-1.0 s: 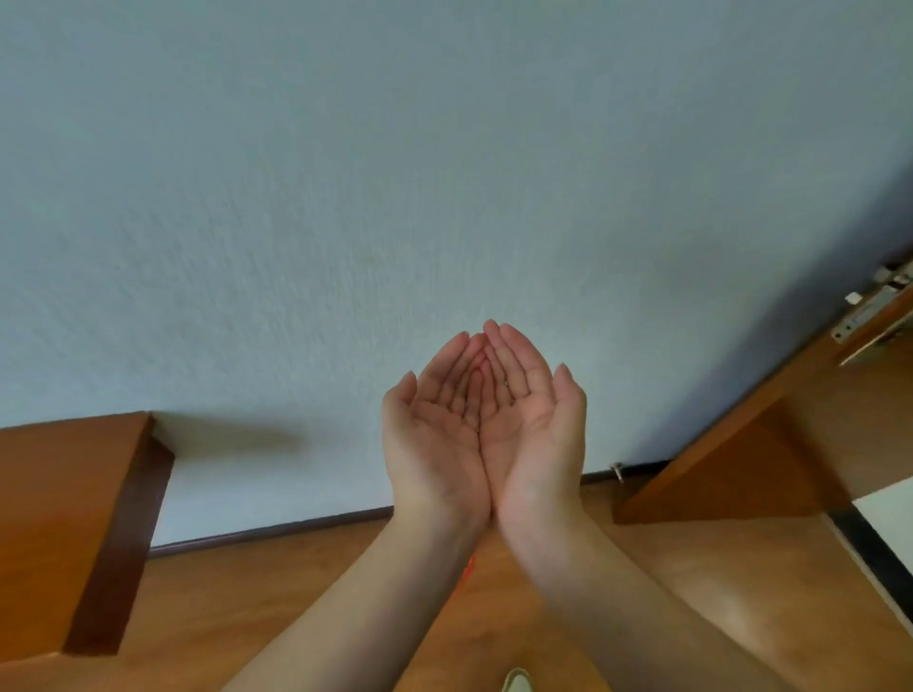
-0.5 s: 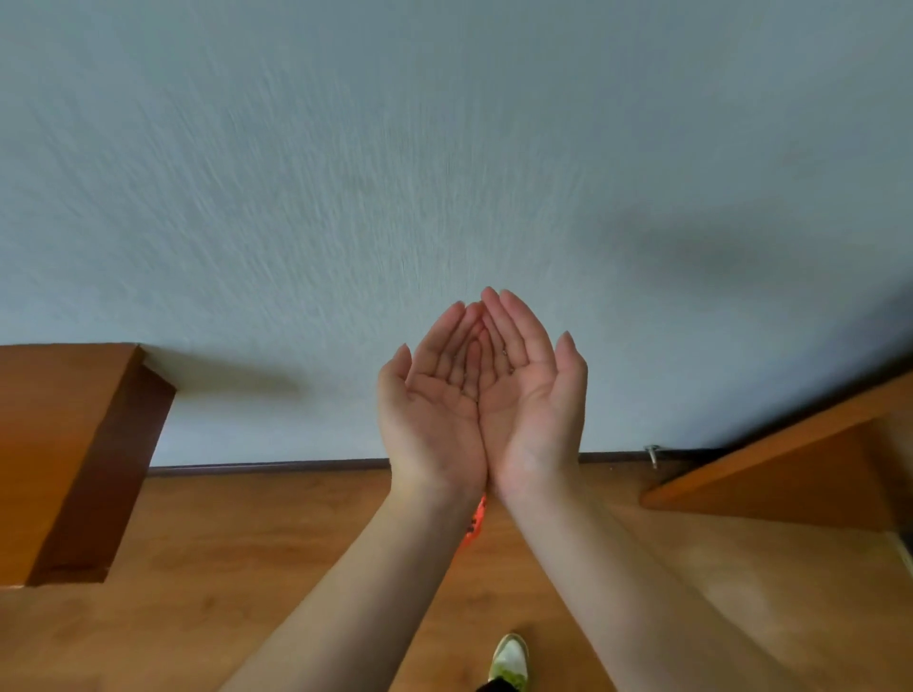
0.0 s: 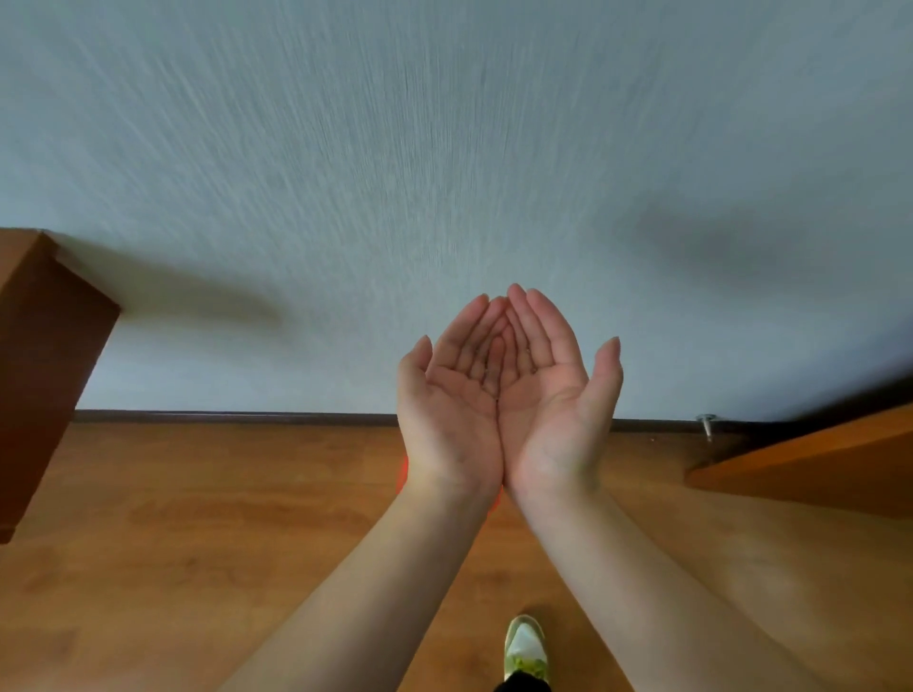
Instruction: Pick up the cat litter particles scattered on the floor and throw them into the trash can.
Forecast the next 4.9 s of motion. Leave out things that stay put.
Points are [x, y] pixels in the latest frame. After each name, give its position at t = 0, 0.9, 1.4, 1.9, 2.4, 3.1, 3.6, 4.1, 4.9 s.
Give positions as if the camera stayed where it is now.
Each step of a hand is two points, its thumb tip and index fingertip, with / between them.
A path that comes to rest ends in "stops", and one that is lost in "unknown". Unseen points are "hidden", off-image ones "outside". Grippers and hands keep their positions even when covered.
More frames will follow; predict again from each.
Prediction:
cat litter particles: [501, 362] [461, 460] [455, 462] hidden hidden hidden hidden hidden hidden
left hand: [433, 343]/[490, 312] [436, 451]/[458, 437] [429, 450]/[451, 439] [426, 449]/[448, 439] [426, 449]/[444, 440] [445, 461]/[446, 448] [438, 474]/[437, 478] [444, 466]/[433, 440] [443, 468]/[434, 440]
right hand: [595, 335]/[517, 297] [498, 439]/[462, 430] [486, 442]/[455, 435] [477, 441]/[450, 434] [473, 446]/[454, 439] [461, 460]/[467, 452] [468, 460]/[470, 461] [461, 467]/[472, 439] [456, 462]/[465, 436]

